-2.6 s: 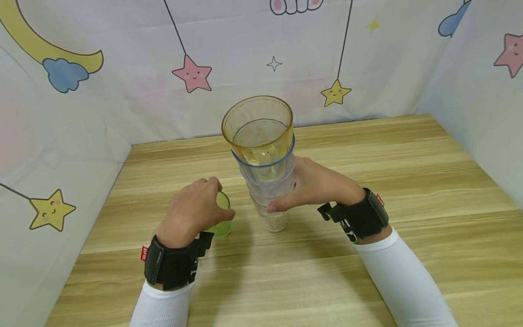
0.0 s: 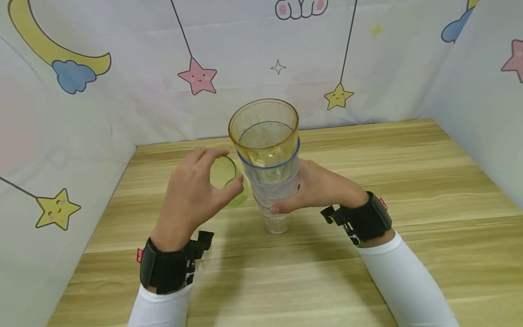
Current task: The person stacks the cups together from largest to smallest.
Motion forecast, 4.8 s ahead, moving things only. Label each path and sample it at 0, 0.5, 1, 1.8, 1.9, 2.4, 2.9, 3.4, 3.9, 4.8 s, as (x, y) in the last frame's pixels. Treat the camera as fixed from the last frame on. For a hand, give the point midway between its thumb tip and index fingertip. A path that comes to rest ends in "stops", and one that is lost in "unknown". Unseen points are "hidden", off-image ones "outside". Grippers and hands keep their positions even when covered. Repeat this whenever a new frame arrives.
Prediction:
green translucent cup: (228, 181) (218, 171) (207, 164) (192, 150) (187, 147) (162, 143) (179, 135) (191, 120) (213, 110) (275, 117)
left hand: (230, 166) (217, 156) (201, 146) (159, 138) (153, 138) (115, 139) (128, 139) (140, 109) (170, 81) (293, 100)

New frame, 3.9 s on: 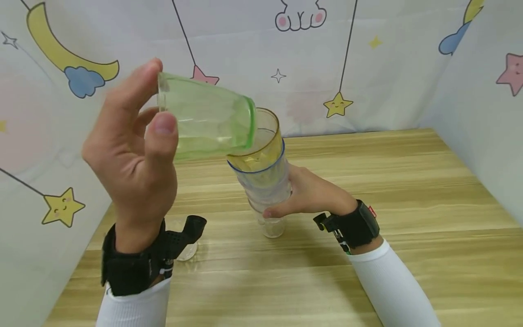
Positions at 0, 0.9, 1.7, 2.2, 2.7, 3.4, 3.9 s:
green translucent cup: (206, 118) (266, 125) (248, 129) stops
left hand: (165, 93) (281, 110) (233, 116) (235, 141) (242, 160) (248, 170) (245, 176)

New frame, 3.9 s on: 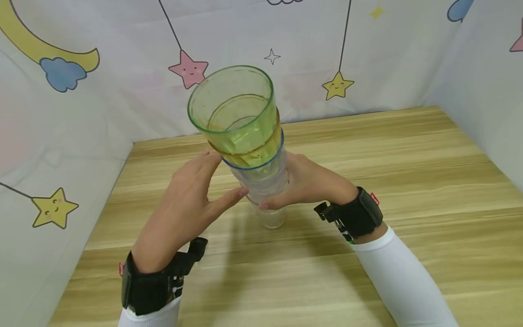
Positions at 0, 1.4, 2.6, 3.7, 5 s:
small clear cup: (182, 243) (182, 243) (182, 243) (188, 229) (200, 202)
left hand: (238, 169) (218, 187) (190, 211) (188, 213) (197, 184)

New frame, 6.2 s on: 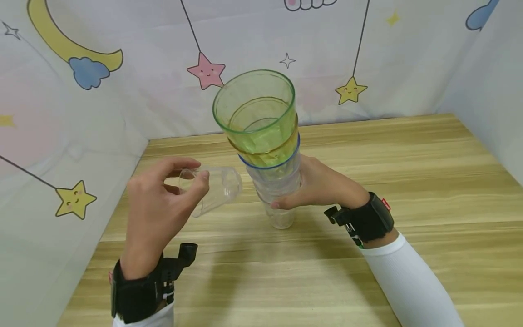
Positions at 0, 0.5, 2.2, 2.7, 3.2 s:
small clear cup: (214, 190) (207, 181) hidden hidden hidden
left hand: (198, 170) (183, 164) unknown

